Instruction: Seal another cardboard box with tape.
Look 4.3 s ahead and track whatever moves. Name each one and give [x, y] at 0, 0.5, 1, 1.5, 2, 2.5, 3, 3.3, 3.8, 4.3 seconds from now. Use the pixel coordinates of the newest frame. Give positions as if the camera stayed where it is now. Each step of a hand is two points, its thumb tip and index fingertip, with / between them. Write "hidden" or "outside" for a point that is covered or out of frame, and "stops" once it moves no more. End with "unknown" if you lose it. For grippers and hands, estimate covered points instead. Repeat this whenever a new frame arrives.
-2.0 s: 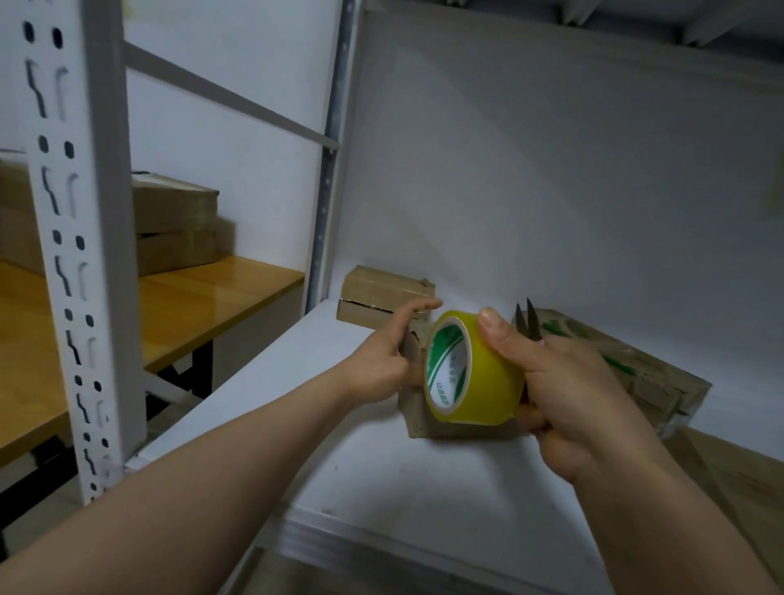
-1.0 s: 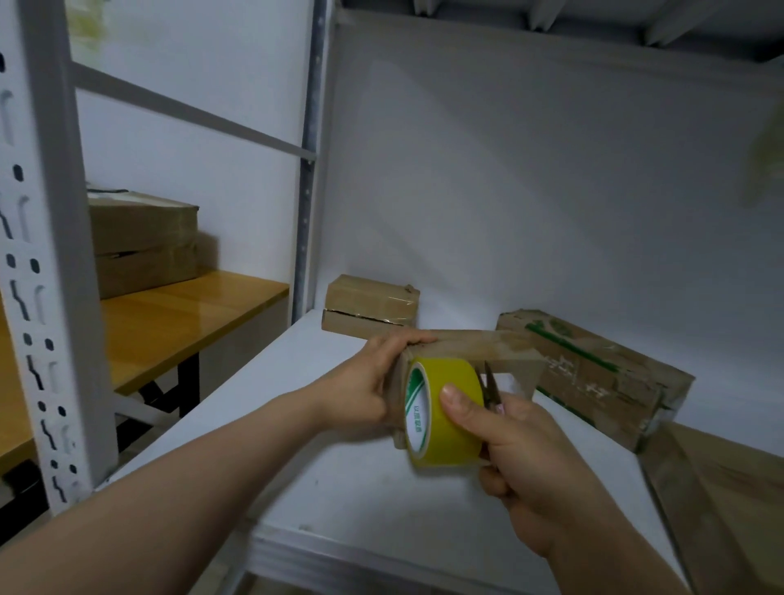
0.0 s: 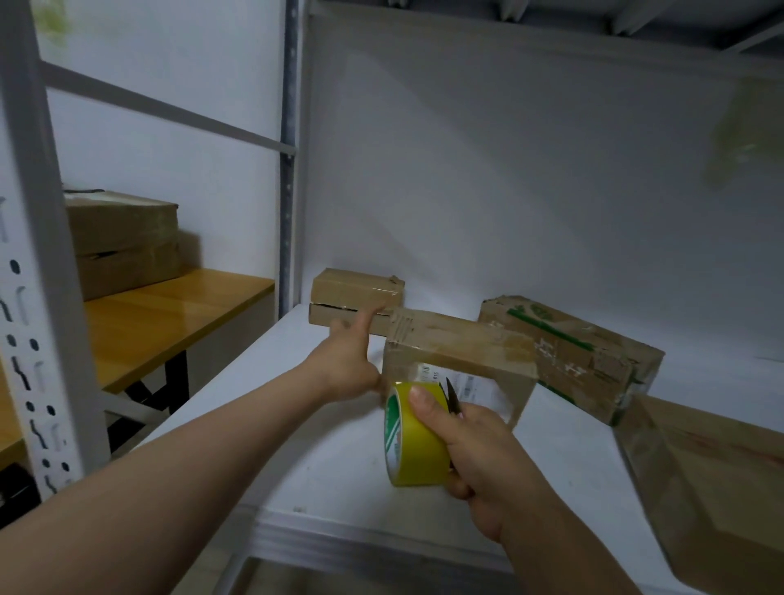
yellow tape roll: [418, 433] [416, 425] [422, 413] [403, 412] [400, 412] [403, 412] [399, 411] [401, 412] [387, 423] [360, 420]
pink-handled thread snips: [452, 400] [450, 388] [455, 312] [453, 338] [448, 345] [429, 350] [464, 332] [434, 335] [433, 340] [425, 341]
left hand: [393, 389]/[389, 304] [396, 351]/[416, 335] [419, 365]/[413, 357] [426, 363]/[428, 361] [423, 363]/[428, 362] [426, 366]/[433, 368] [425, 368]/[430, 367] [427, 372]/[427, 373] [405, 385]/[407, 393] [383, 365]/[389, 377]
right hand: [412, 381]/[409, 406] [415, 370]/[414, 389] [433, 306]/[456, 333] [450, 346]/[443, 321] [472, 363]/[461, 328] [449, 348]/[449, 344] [441, 339]/[461, 300] [412, 336]/[434, 315] [418, 336]/[433, 316] [419, 342]/[430, 320]

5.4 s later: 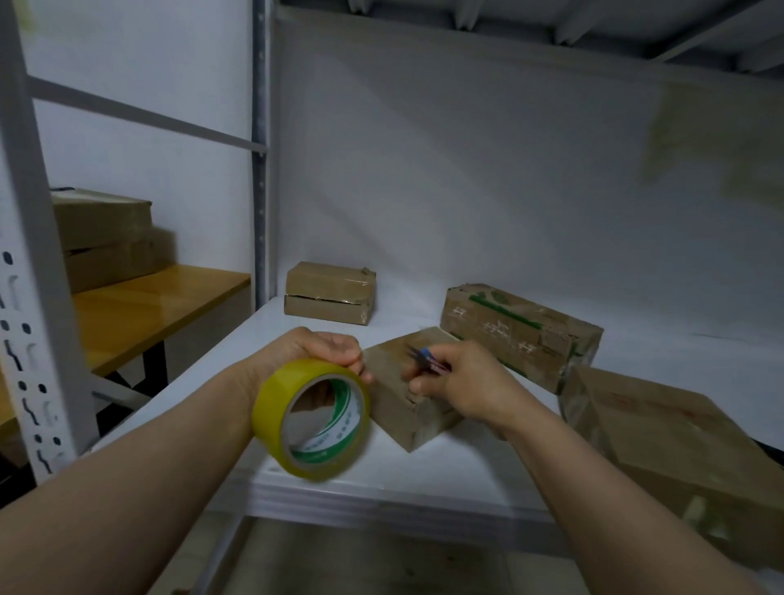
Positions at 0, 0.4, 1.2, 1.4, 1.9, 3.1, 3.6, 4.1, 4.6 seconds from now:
yellow tape roll: [312, 418] [317, 432] [312, 425] [311, 424] [310, 397] [303, 425] [303, 421] [303, 417] [348, 382]
pink-handled thread snips: [428, 361] [416, 370] [431, 394] [448, 381] [461, 375] [373, 332] [472, 323] [477, 352] [475, 383]
small cardboard box with white label: [419, 386] [418, 387] [415, 386] [410, 385] [414, 384] [412, 394] [411, 387] [410, 357] [425, 373]
left hand: [364, 360]/[348, 364] [369, 383]/[359, 382] unknown
right hand: [412, 382]/[403, 374] [397, 382]/[398, 379] [401, 418]/[409, 388] [409, 393]/[422, 358] [433, 366]/[457, 349] [385, 338]/[365, 327] [463, 335]/[463, 341] [447, 366]/[448, 365] [465, 390]/[459, 411]

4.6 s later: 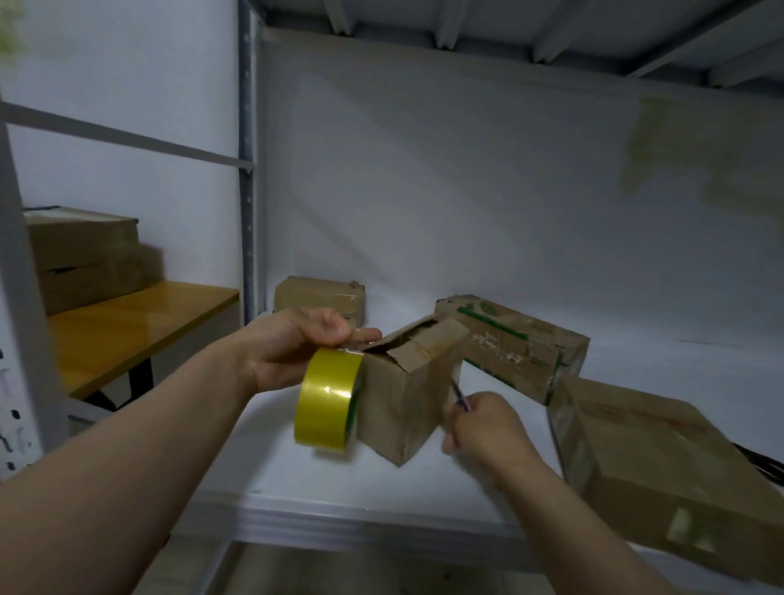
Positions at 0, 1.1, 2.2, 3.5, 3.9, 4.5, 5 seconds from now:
yellow tape roll: [330, 400] [304, 411] [324, 427] [354, 401] [398, 402] [430, 396] [451, 420]
pink-handled thread snips: [461, 396] [461, 350] [448, 376] hidden [511, 445] stops
small cardboard box with white label: [409, 388] [386, 406] stops
left hand: [353, 346]/[345, 340] [331, 345]/[329, 350] [341, 361]/[342, 359] [387, 330]/[371, 324] [409, 318]/[410, 317] [422, 305]/[402, 247] [441, 344]/[435, 355]
right hand: [451, 404]/[446, 425] [445, 346]/[437, 338] [429, 380]/[418, 385] [381, 337]/[379, 341] [419, 328]/[409, 333] [451, 326]/[447, 330] [451, 344]/[448, 353]

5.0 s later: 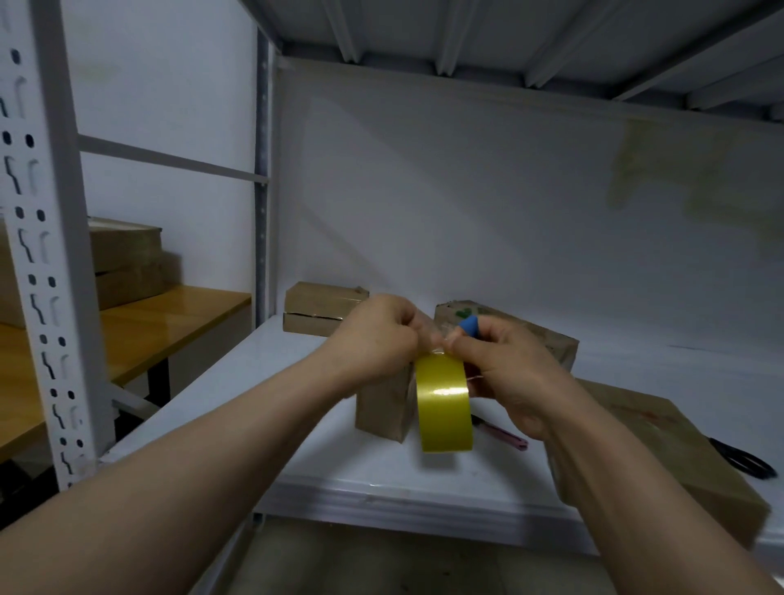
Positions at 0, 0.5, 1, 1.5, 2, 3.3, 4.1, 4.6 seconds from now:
yellow tape roll: [443, 402] [456, 428] [478, 443] [493, 433] [474, 409] [427, 320] [423, 324] [417, 326]
small cardboard box with white label: [387, 390] [387, 390] [387, 390] [401, 372] [384, 372] [393, 385] stops
left hand: [436, 338]/[430, 346] [431, 356]/[413, 374] [446, 347]/[429, 363] [439, 369]/[381, 322] [398, 374]/[376, 329] [373, 346]/[388, 338] [361, 344]/[380, 334] [357, 296]/[349, 297]
right hand: [445, 337]/[441, 345] [434, 372]/[437, 373] [447, 382]/[451, 383] [467, 369]/[470, 371] [452, 348]/[454, 351] [374, 286]/[384, 299] [374, 288]/[385, 299] [362, 297]/[374, 303]

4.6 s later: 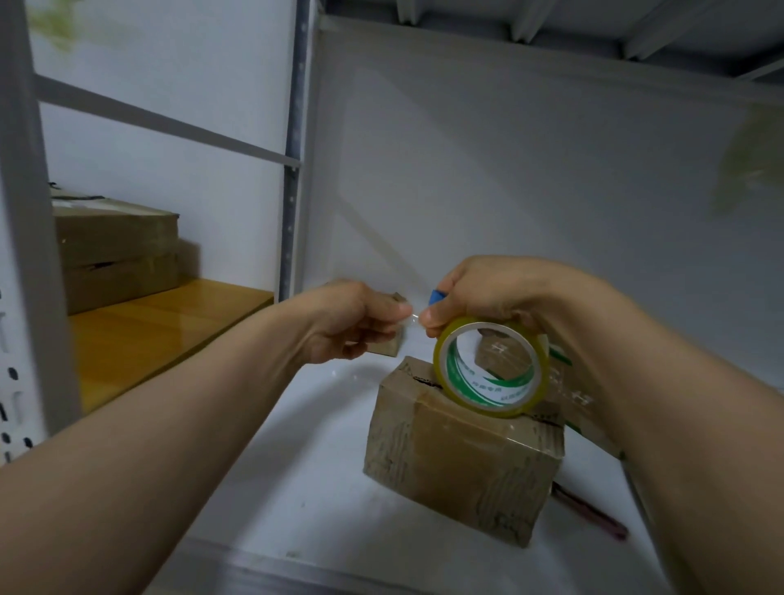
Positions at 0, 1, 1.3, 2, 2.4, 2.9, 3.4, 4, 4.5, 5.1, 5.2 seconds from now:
yellow tape roll: [491, 366] [481, 343] [498, 351] [474, 344] [508, 346] [497, 352] [495, 352] [489, 352] [503, 358] [497, 354] [484, 351]
small cardboard box with white label: [463, 450] [463, 450] [463, 450] [463, 450] [463, 450] [463, 450] [463, 450] [464, 453] [465, 455] [452, 452] [447, 449]
left hand: [411, 318]/[401, 319] [388, 336]/[390, 342] [384, 347]/[392, 347] [368, 351]/[365, 355] [384, 347]/[383, 345] [381, 355]/[385, 353] [373, 399]/[386, 397] [436, 406]/[465, 353] [438, 402]/[461, 354] [436, 381]/[460, 355] [421, 382]/[456, 357]
right hand: [420, 322]/[432, 329] [491, 355]/[493, 321] [512, 363]/[507, 324] [496, 342]/[509, 327] [526, 333]/[541, 325] [515, 340]/[528, 324] [510, 336]/[524, 321] [502, 339]/[510, 321] [526, 336]/[516, 314] [506, 356]/[506, 335] [482, 359]/[490, 337]

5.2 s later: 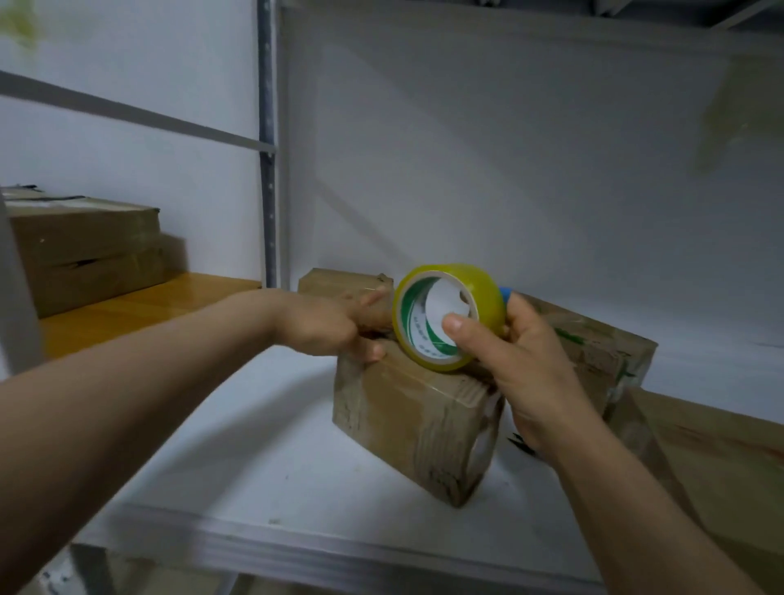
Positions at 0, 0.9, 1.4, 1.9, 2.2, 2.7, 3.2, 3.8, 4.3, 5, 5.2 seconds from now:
yellow tape roll: [448, 317] [468, 330] [482, 341] [550, 401] [584, 459] [556, 488] [533, 484] [459, 284] [448, 266] [443, 262] [448, 259]
small cardboard box with white label: [419, 415] [419, 421] [423, 430] [421, 429] [427, 430] [432, 430] [432, 433] [431, 401] stops
left hand: [393, 353]/[430, 327] [405, 367]/[435, 330] [430, 393]/[454, 349] [430, 392]/[454, 346] [430, 392]/[456, 347] [434, 381]/[461, 344] [450, 462]/[516, 349] [424, 356]/[455, 339] [411, 316]/[430, 300] [423, 332]/[430, 292] [420, 334]/[428, 294]
right hand: [445, 323]/[455, 303] [463, 327]/[462, 302] [502, 283]/[470, 312] [562, 328]/[526, 349] [580, 380]/[572, 421] [537, 428]/[529, 451] [502, 430]/[499, 440] [515, 213]/[449, 255] [458, 242]/[432, 261] [448, 222]/[444, 249] [447, 202]/[453, 228]

